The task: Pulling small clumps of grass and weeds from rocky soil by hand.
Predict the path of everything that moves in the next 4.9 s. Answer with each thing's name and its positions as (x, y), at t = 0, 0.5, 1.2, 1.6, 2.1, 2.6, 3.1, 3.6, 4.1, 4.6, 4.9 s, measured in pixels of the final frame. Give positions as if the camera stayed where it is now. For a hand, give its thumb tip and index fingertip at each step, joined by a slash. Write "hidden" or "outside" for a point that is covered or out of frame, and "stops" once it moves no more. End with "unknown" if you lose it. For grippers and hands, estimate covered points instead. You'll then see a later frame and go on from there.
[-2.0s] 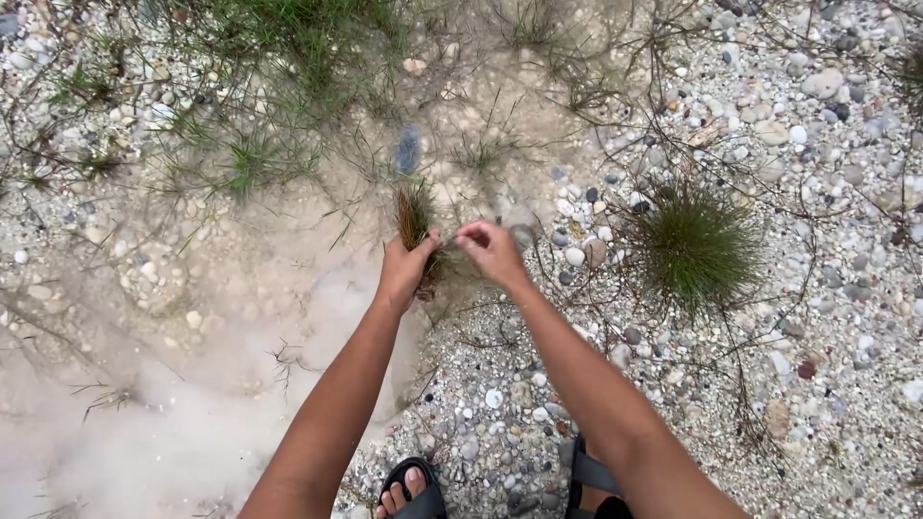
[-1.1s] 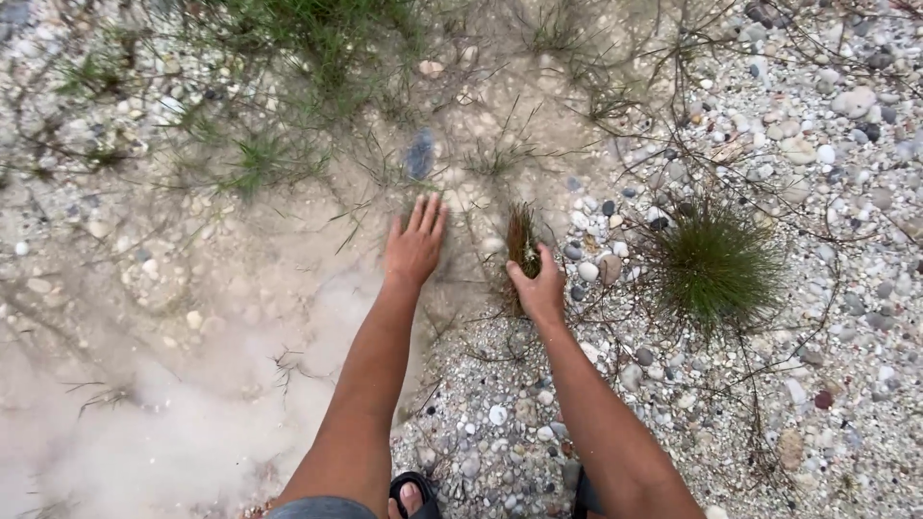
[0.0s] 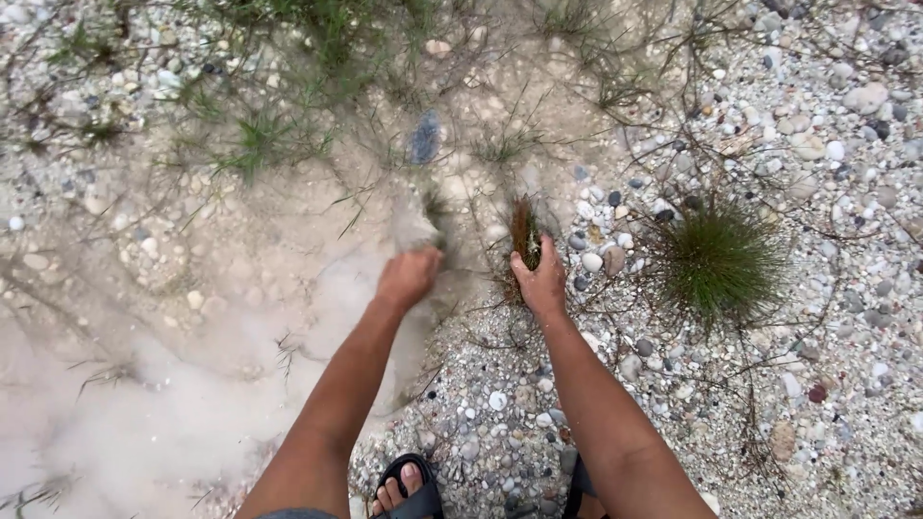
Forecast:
bundle of brown and green grass: (525, 236) (526, 244) (526, 239) (562, 221) (562, 226) (564, 238) (593, 255) (638, 180) (693, 166) (667, 185) (663, 194)
small dark green grass tuft: (433, 202) (433, 202) (433, 202) (431, 204) (429, 208) (431, 237) (461, 255) hidden hidden hidden hidden
left hand: (440, 266)/(431, 276) (413, 268)/(412, 276) (502, 273)/(502, 275) (457, 219)/(449, 188) (433, 225)/(427, 231) (422, 251)/(418, 257) (462, 290)/(459, 291) (610, 176)/(598, 181) (497, 242)/(494, 228) (499, 245)/(497, 248) (495, 242)/(490, 244)
right hand: (515, 254)/(539, 238) (508, 263)/(540, 248) (521, 237)/(546, 241) (558, 225)/(565, 232) (563, 236)/(565, 238) (565, 247)/(566, 246) (598, 264)/(599, 261) (627, 181)/(622, 176) (679, 153)/(690, 156) (665, 192)/(671, 199) (656, 197)/(669, 204)

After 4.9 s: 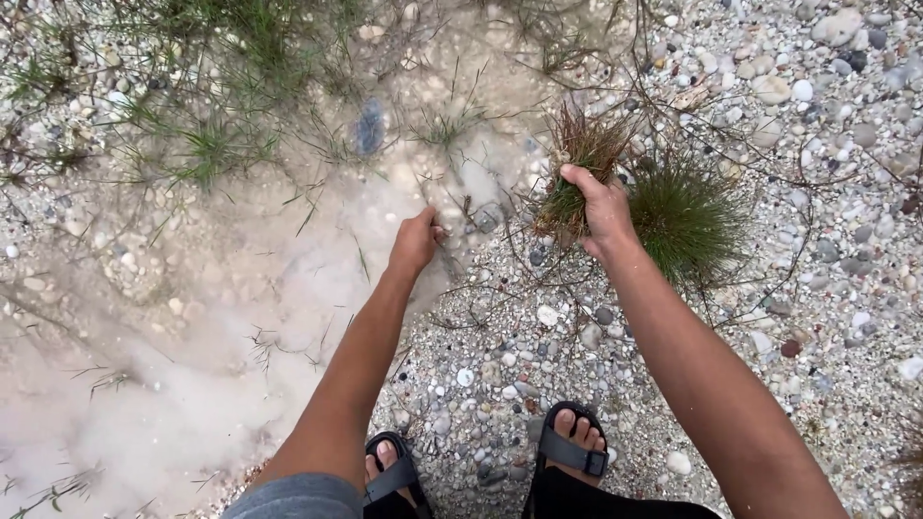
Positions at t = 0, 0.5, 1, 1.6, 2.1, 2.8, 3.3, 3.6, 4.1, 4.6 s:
bundle of brown and green grass: (578, 170) (549, 184) (584, 196) (559, 200) (559, 183) (588, 182) (617, 197) (585, 197) (546, 190) (540, 196)
left hand: (440, 228)/(435, 231) (400, 204)/(403, 190) (451, 255)/(448, 255) (399, 199)/(400, 208) (537, 199)/(536, 200) (469, 213)/(467, 212) (440, 224)/(449, 226) (453, 187)/(459, 184) (504, 220)/(518, 211) (448, 141)/(435, 123)
right hand: (564, 176)/(593, 178) (531, 191)/(573, 185) (568, 203)/(599, 201) (541, 204)/(580, 194) (551, 179)/(555, 181) (568, 196)/(592, 192) (598, 201)/(639, 201) (554, 201)/(583, 190) (512, 203)/(568, 183) (534, 220)/(553, 196)

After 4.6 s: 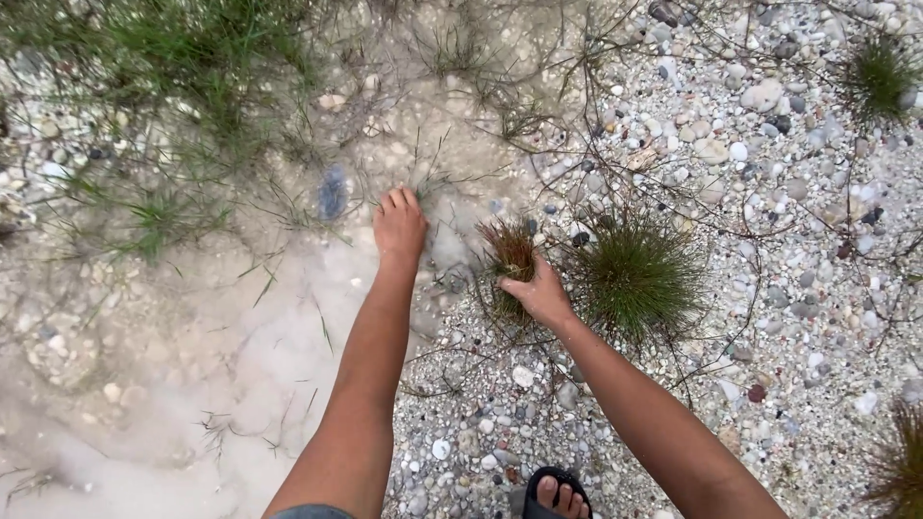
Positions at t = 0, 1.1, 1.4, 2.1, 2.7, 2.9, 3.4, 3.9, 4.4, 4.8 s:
bundle of brown and green grass: (512, 262) (497, 275) (511, 249) (546, 264) (538, 273) (538, 277) (507, 256) (542, 274) (560, 283) (525, 307)
wispy green grass tuft: (418, 187) (462, 285) hidden hidden hidden hidden hidden hidden hidden hidden
left hand: (416, 207)/(403, 190) (460, 300)/(469, 291) (490, 287)/(492, 260) (419, 203)/(416, 203) (410, 265)/(407, 274) (402, 281)/(394, 291) (471, 303)/(477, 276) (441, 257)/(470, 233) (452, 243)/(457, 245) (451, 285)/(451, 282)
right hand: (507, 288)/(525, 262) (453, 272)/(503, 272) (486, 261)/(517, 247) (520, 287)/(565, 278) (516, 300)/(555, 281) (517, 298)/(552, 278) (477, 275)/(486, 265) (519, 292)/(568, 278) (537, 304)/(563, 298) (496, 317)/(530, 312)

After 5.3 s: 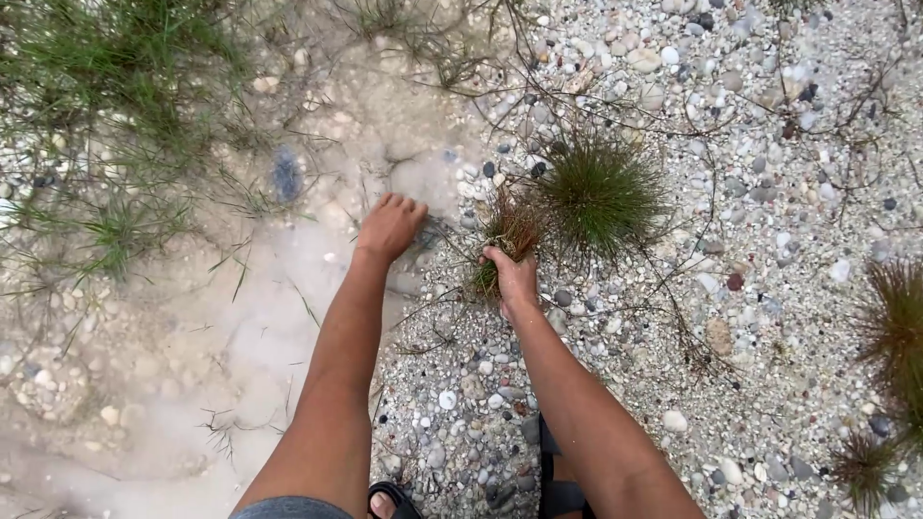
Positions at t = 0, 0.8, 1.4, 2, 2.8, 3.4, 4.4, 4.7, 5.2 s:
bundle of brown and green grass: (506, 245) (414, 241) (472, 223) (455, 237) (383, 236) (375, 227) (392, 257) (364, 269) (375, 256)
left hand: (413, 223)/(416, 216) (394, 254)/(391, 248) (399, 209)/(376, 190) (405, 241)/(404, 242) (269, 234)/(266, 204) (280, 231)/(284, 237) (286, 287)/(274, 281) (317, 275)/(284, 277) (311, 293)/(317, 302)
right hand: (494, 257)/(520, 255) (394, 258)/(405, 250) (445, 239)/(492, 234) (443, 260)/(459, 252) (356, 261)/(399, 250) (369, 254)/(393, 241) (368, 287)/(420, 261) (348, 306)/(390, 276) (361, 278)/(404, 263)

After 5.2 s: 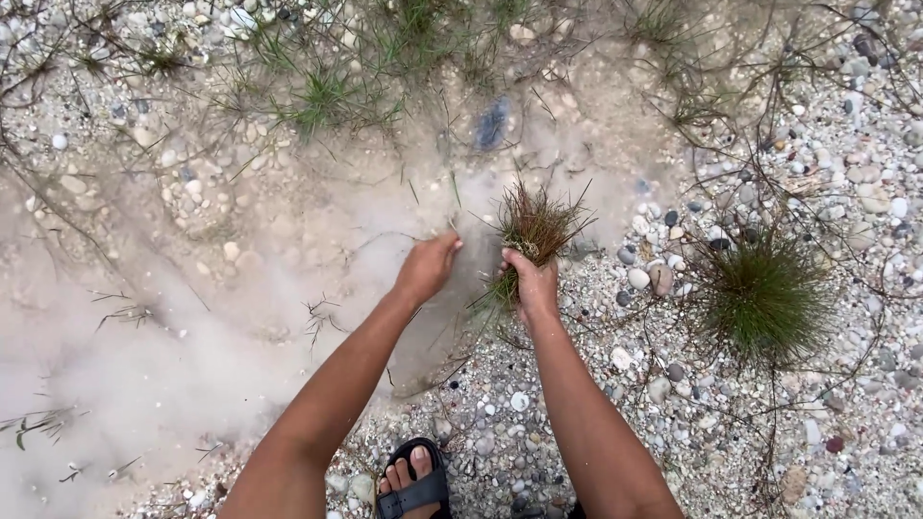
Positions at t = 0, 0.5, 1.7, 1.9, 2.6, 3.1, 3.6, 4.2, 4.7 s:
bundle of brown and green grass: (529, 242) (545, 250) (568, 252) (548, 241) (760, 233) (524, 247) (539, 251) (853, 259) (793, 308)
left hand: (459, 245)/(455, 254) (481, 241)/(478, 249) (563, 244)/(552, 247) (593, 260)/(555, 236) (782, 213)/(746, 207) (566, 251)/(511, 249) (545, 285)/(522, 264) (860, 304)/(826, 268) (842, 352)/(751, 305)
right hand: (512, 257)/(544, 261) (528, 276)/(544, 273) (536, 258)/(564, 250) (531, 257)/(558, 239) (814, 272)/(847, 245) (510, 285)/(528, 261) (597, 353)/(596, 341) (731, 347)/(741, 321) (890, 363)/(895, 358)

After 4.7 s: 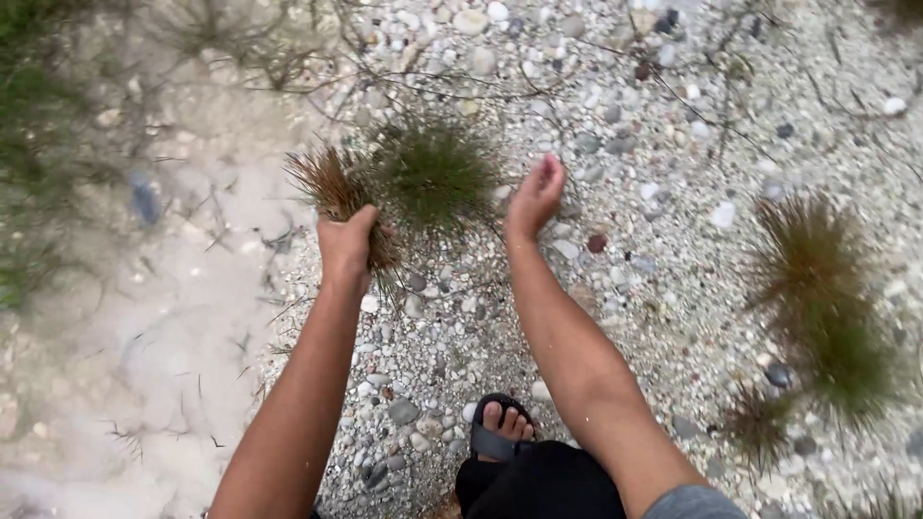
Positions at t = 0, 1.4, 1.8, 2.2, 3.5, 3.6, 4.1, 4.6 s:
bundle of brown and green grass: (346, 202) (418, 244) (411, 221) (454, 198) (445, 239) (452, 241) (464, 230) (284, 127)
left hand: (394, 210)/(342, 216) (442, 260)/(422, 258) (438, 232)/(430, 227) (486, 224)/(468, 200) (482, 257)/(447, 246) (489, 261)/(440, 253) (482, 235)/(478, 245) (336, 131)/(333, 143)
right hand: (534, 164)/(543, 155) (472, 202)/(467, 214) (634, 179)/(568, 166) (539, 188)/(492, 185) (514, 263)/(512, 269) (510, 269)/(512, 272) (485, 249)/(481, 257) (361, 167)/(355, 178)

